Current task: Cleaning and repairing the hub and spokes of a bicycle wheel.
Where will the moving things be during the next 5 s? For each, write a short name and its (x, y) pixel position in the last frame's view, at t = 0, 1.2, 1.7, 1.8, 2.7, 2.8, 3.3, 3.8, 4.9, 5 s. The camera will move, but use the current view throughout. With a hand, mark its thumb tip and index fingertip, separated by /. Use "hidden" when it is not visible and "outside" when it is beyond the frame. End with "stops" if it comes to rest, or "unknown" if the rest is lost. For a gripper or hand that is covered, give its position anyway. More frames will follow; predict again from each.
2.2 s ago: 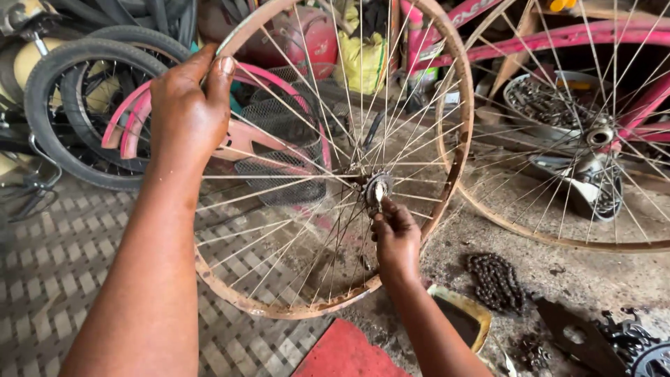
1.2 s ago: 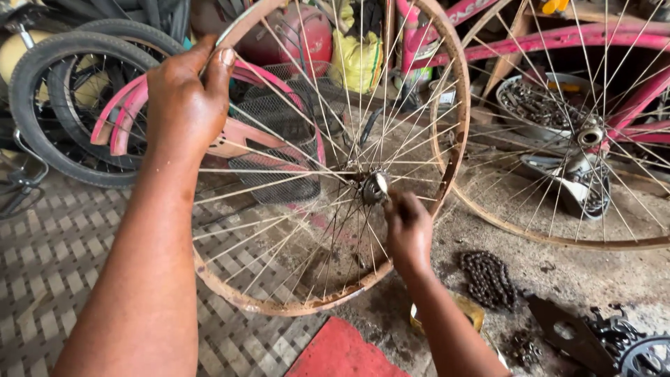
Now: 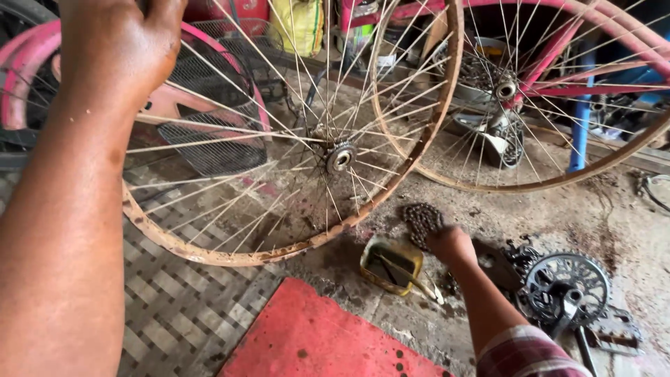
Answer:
rusty spoked bicycle wheel with freewheel: hidden (330, 117) (331, 118) (332, 118) (328, 121) (329, 120) (321, 116) (322, 120) (297, 129) (294, 128)
small flat metal scraper: hidden (388, 127) (379, 157) (377, 156) (372, 156) (372, 156) (369, 156) hidden (338, 162) (338, 163)
right hand: (429, 238)/(435, 240) (392, 138)/(390, 139) (384, 163)/(385, 160) (382, 163)/(383, 160) (371, 147)/(370, 148) (369, 145)/(364, 147) (375, 154)/(372, 152) (356, 143)/(348, 141) (336, 174)/(340, 172) (336, 168)/(338, 167)

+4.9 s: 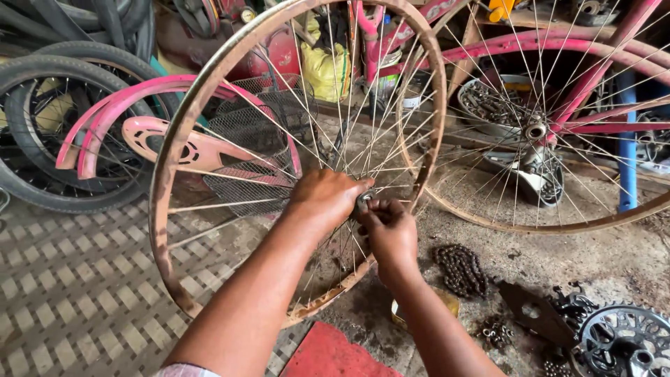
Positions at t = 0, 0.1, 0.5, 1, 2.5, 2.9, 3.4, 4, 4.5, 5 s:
rusty spoked bicycle wheel with freewheel: (325, 170) (322, 169) (313, 171) (319, 173) (284, 181) (283, 183) (283, 178) (285, 185) (292, 184) (292, 183)
small flat metal scraper: (364, 201) (365, 202) (365, 205) (367, 209) (348, 204) (344, 203) (338, 201) (330, 200) (352, 217) (336, 203)
left hand: (335, 192)/(368, 185) (347, 191)/(365, 183) (349, 189)/(362, 180) (328, 195)/(363, 187) (314, 229)/(322, 191) (314, 238)/(322, 187) (315, 235)/(320, 190) (306, 236)/(320, 192) (315, 242)/(330, 190) (311, 238)/(324, 196)
right hand: (363, 213)/(366, 210) (362, 207)/(365, 206) (361, 208)/(361, 205) (373, 209)/(374, 210) (353, 204)/(356, 206) (332, 197)/(331, 197) (348, 220)/(348, 219) (337, 200)/(339, 202) (356, 232)/(355, 232) (344, 205)/(343, 208)

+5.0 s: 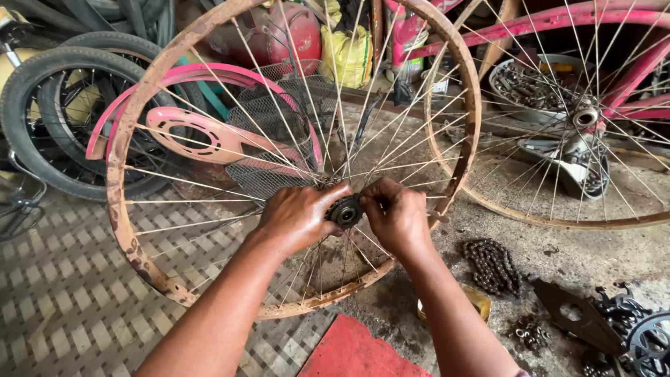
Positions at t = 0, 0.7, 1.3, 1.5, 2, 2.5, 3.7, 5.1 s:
rusty spoked bicycle wheel with freewheel: (314, 176) (309, 177) (308, 178) (305, 178) (306, 177) (303, 174) (294, 179) (285, 184)
small flat metal scraper: (359, 197) (360, 209) hidden hidden hidden (357, 207) (333, 220) (352, 213)
left hand: (333, 233)/(346, 189) (331, 233)/(347, 186) (327, 226)/(348, 188) (325, 222)/(350, 185) (331, 221)/(356, 186) (325, 229)/(353, 181) (326, 221)/(347, 183) (312, 227)/(338, 183)
right hand: (367, 199)/(366, 202) (362, 214)/(364, 213) (351, 203)/(352, 204) (352, 203)/(350, 201) (347, 209)/(342, 206) (358, 218)/(360, 218) (335, 224)/(340, 224) (355, 221)/(357, 217)

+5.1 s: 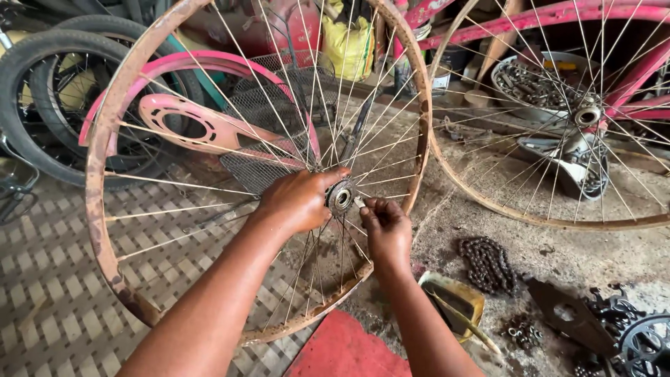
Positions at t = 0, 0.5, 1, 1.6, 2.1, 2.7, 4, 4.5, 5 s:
rusty spoked bicycle wheel with freewheel: (293, 170) (287, 174) (287, 169) (286, 171) (281, 172) (282, 170) (314, 164) (327, 166) (335, 165)
small flat metal scraper: (360, 203) (350, 212) (344, 184) (347, 191) (350, 197) (328, 211) hidden hidden hidden
left hand: (320, 216)/(348, 171) (321, 218)/(343, 171) (317, 216)/(343, 172) (321, 213)/(342, 174) (318, 221)/(336, 170) (320, 220)/(338, 170) (352, 216)/(377, 170) (363, 214)/(385, 169) (367, 213)/(395, 173)
right hand: (363, 211)/(365, 207) (356, 214)/(360, 214) (352, 190)/(355, 190) (345, 205)/(331, 209) (354, 205)/(355, 205) (334, 218)/(337, 217) (523, 264)/(513, 244) (507, 318)/(497, 294) (486, 296)/(489, 289)

